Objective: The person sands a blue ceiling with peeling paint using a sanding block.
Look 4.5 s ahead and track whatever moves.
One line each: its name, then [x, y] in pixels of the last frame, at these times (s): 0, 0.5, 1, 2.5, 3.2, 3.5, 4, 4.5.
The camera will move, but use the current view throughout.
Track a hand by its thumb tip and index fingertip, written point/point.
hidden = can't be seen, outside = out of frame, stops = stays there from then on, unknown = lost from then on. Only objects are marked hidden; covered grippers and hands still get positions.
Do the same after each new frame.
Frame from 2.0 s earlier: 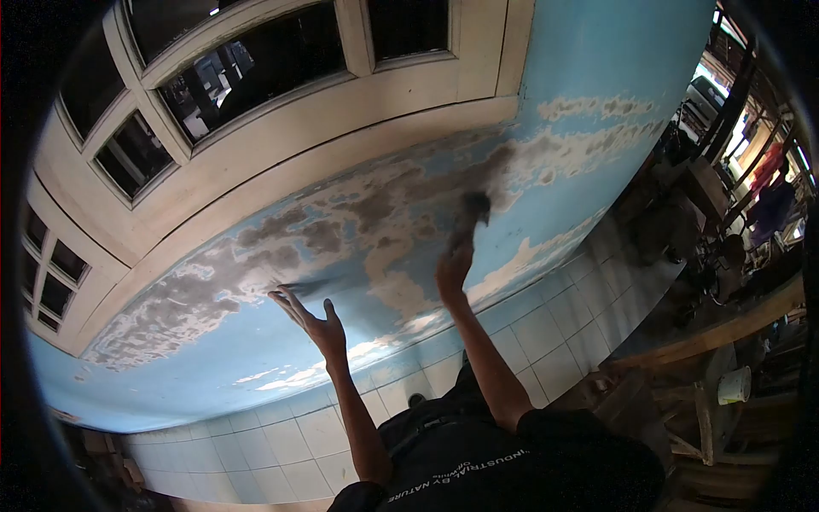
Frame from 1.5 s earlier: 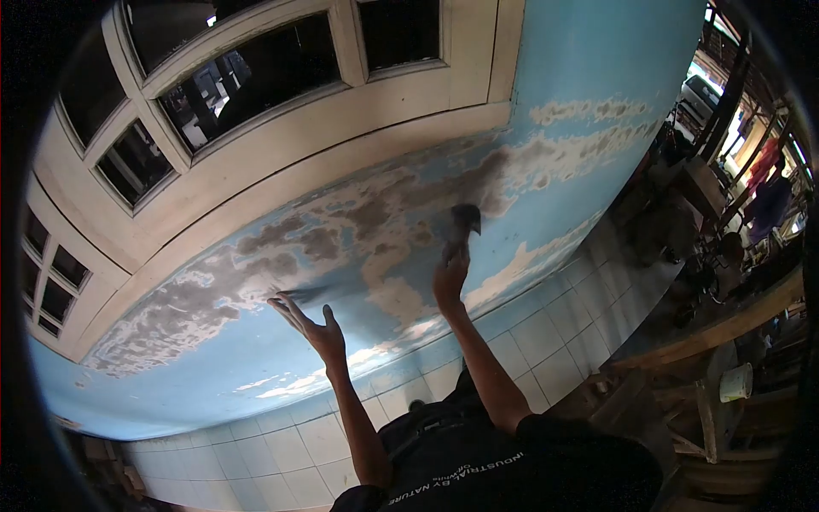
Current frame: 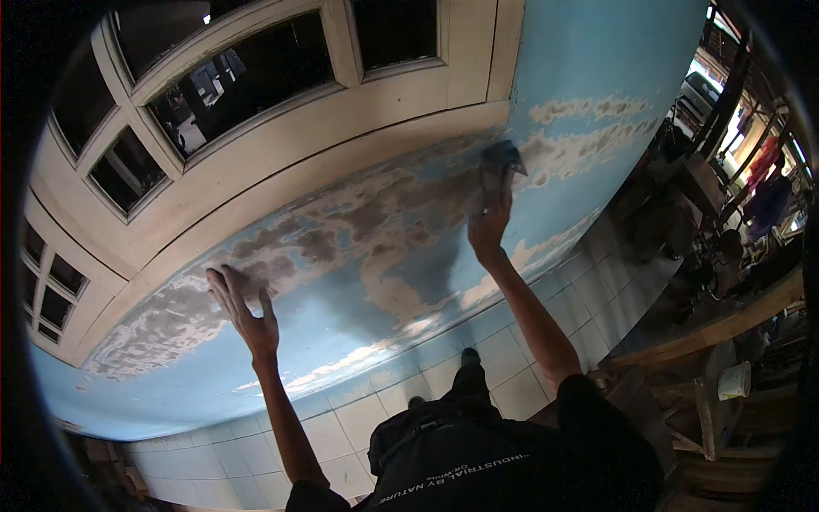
blue sanding block with sandpaper: [503, 159] [446, 174] [431, 182] [459, 163] [463, 156] [452, 164] [463, 153] [430, 186]
left hand: [258, 286]/[223, 265] [233, 244]/[208, 218] [230, 213]/[226, 178] [235, 215]/[239, 181] [235, 215]/[240, 180] stops
right hand: [484, 192]/[491, 168] [449, 199]/[450, 168] [439, 208]/[432, 185] [455, 193]/[461, 163] [453, 190]/[461, 162] [452, 198]/[452, 170] [449, 190]/[456, 161] [438, 211]/[444, 184]

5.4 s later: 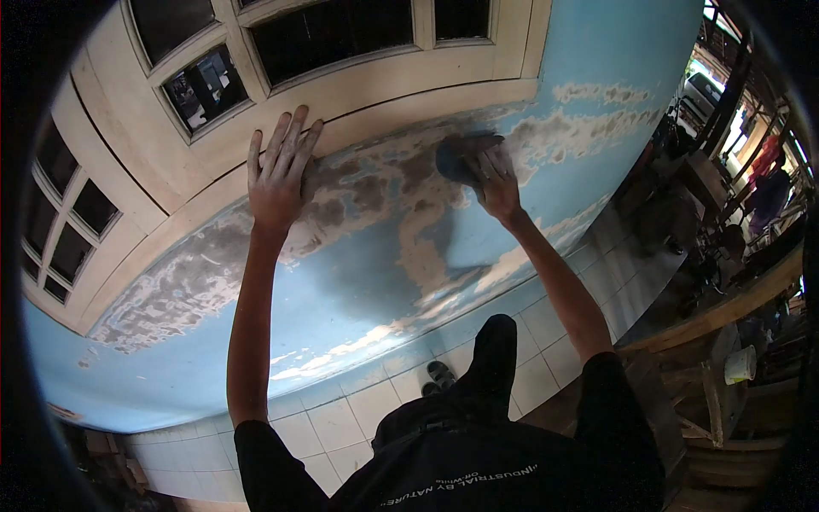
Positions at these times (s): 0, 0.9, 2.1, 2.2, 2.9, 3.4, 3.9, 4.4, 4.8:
blue sanding block with sandpaper: [462, 155] [483, 140] [481, 135] [519, 116] [470, 144] [498, 123] [505, 118] [493, 121] [501, 118]
right hand: [469, 179]/[464, 155] [487, 163]/[488, 141] [486, 162]/[485, 137] [501, 153]/[506, 129] [480, 169]/[479, 147] [498, 157]/[500, 135] [496, 155]/[495, 135] [484, 153]/[492, 128] [494, 154]/[494, 131]

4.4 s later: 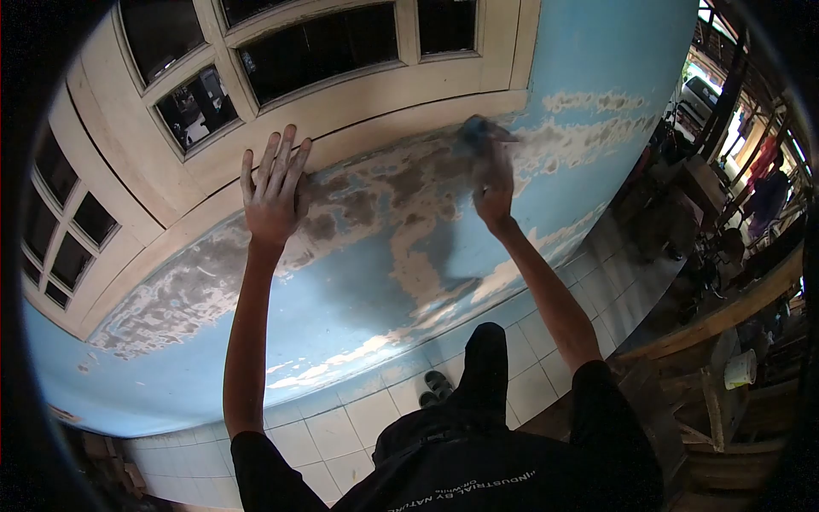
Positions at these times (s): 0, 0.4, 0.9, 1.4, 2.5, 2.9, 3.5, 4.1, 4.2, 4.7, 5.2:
blue sanding block with sandpaper: [482, 133] [492, 130] [446, 164] [461, 154] [446, 138] [466, 133] [507, 131] [478, 138] [509, 128] [523, 121] [518, 123]
right hand: [474, 166]/[482, 141] [484, 166]/[484, 143] [472, 176]/[471, 151] [476, 177]/[467, 156] [443, 167]/[453, 149] [450, 159]/[461, 148] [493, 130]/[499, 121] [469, 143]/[475, 125] [499, 125]/[509, 116] [526, 110]/[527, 115] [515, 118]/[521, 119]

